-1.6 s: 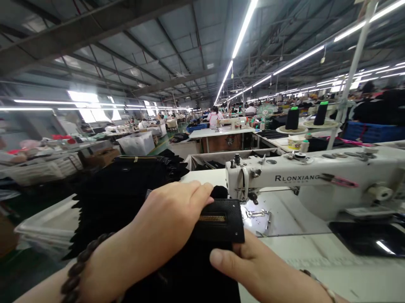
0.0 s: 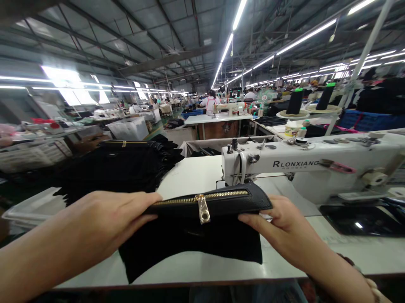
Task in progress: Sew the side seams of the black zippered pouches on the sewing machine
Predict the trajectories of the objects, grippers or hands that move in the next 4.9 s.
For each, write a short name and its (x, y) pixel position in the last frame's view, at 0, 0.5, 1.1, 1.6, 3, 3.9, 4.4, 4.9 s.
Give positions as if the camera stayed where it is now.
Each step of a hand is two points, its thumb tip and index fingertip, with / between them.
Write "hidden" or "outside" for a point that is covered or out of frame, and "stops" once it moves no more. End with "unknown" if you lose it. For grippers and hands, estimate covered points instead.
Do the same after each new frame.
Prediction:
black zippered pouch: (193, 231) (201, 257) (203, 245) (205, 249) (205, 242) (214, 218) (215, 226) (214, 226)
right hand: (240, 217)/(234, 219) (225, 233)/(222, 238) (225, 227)/(233, 246) (227, 231)/(244, 249) (241, 234)/(230, 232) (237, 209)/(237, 213) (242, 216)/(239, 219) (243, 218)/(240, 221)

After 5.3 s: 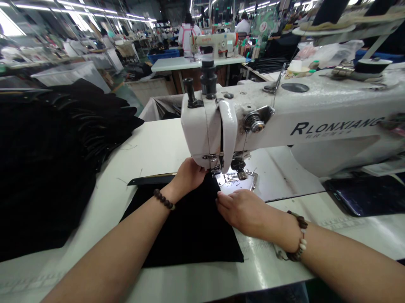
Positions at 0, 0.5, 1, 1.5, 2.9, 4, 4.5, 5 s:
black zippered pouch: (185, 226) (183, 227) (181, 230) (165, 214) (169, 189) (169, 195) stops
left hand: (206, 166)/(210, 165) (205, 165)/(212, 164) (205, 183)/(211, 177) (207, 194)/(213, 188) (208, 239)/(211, 204) (211, 234)/(220, 228) (213, 238)/(219, 232) (213, 239)/(219, 234)
right hand: (224, 209)/(224, 211) (225, 209)/(223, 211) (224, 212)/(218, 208) (221, 213)/(219, 211) (224, 184)/(232, 181) (225, 250)/(234, 240) (227, 258)/(235, 245) (230, 265)/(233, 248)

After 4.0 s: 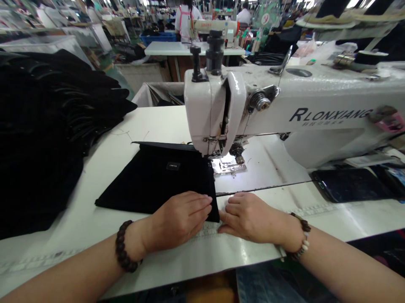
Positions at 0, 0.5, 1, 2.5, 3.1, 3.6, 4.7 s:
black zippered pouch: (165, 178) (164, 178) (164, 179) (167, 154) (164, 144) (163, 144) (175, 243)
left hand: (207, 216)/(215, 211) (207, 219)/(214, 214) (208, 220)/(213, 216) (203, 184)/(210, 181) (203, 166)/(206, 168) (203, 163)/(207, 166) (202, 188)/(208, 179)
right hand: (218, 231)/(227, 223) (220, 237)/(227, 227) (223, 243)/(225, 229) (219, 194)/(213, 184) (217, 188)/(215, 182) (217, 187)/(216, 182) (217, 198)/(212, 187)

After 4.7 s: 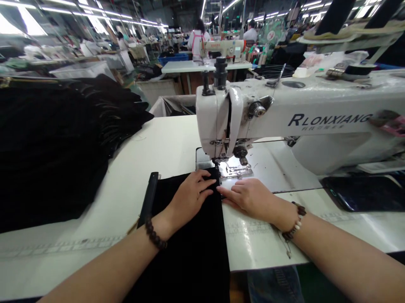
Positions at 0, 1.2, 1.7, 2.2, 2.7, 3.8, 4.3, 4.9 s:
black zippered pouch: (184, 240) (190, 236) (189, 243) (191, 239) (191, 242) (193, 255) (192, 240) (190, 194)
left hand: (209, 190)/(216, 182) (195, 298)/(225, 281) outside/(252, 297) outside outside outside unknown
right hand: (224, 200)/(219, 189) outside outside outside outside outside outside (241, 249)/(237, 257)

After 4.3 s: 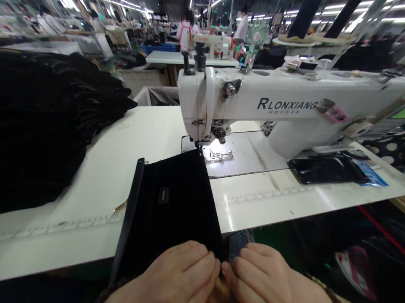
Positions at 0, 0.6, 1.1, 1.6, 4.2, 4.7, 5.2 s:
black zippered pouch: (174, 210) (173, 175) (170, 154) (169, 141) (167, 198) (164, 202) (160, 208)
right hand: (237, 273)/(232, 284) (218, 217)/(215, 224) (211, 194)/(208, 197) (206, 175)/(203, 168) unknown

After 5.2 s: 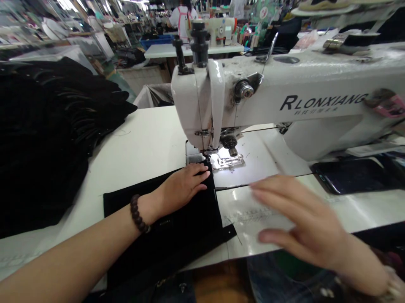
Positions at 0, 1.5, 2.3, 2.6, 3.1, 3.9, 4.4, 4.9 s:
black zippered pouch: (166, 229) (164, 218) (166, 212) (164, 214) (163, 216) (164, 223) (165, 217) (163, 189)
left hand: (206, 186)/(210, 176) (206, 227)/(220, 209) (204, 212)/(217, 211) (201, 218)/(219, 209) (200, 226)/(218, 211) (213, 247)/(220, 226) (215, 246)/(225, 227) (203, 204)/(214, 195)
right hand: (251, 248)/(237, 209) (224, 277)/(228, 234) (230, 283)/(237, 257) (227, 283)/(232, 256) (227, 279)/(234, 258) (240, 251)/(221, 234) (242, 241)/(226, 237) (221, 206)/(221, 210)

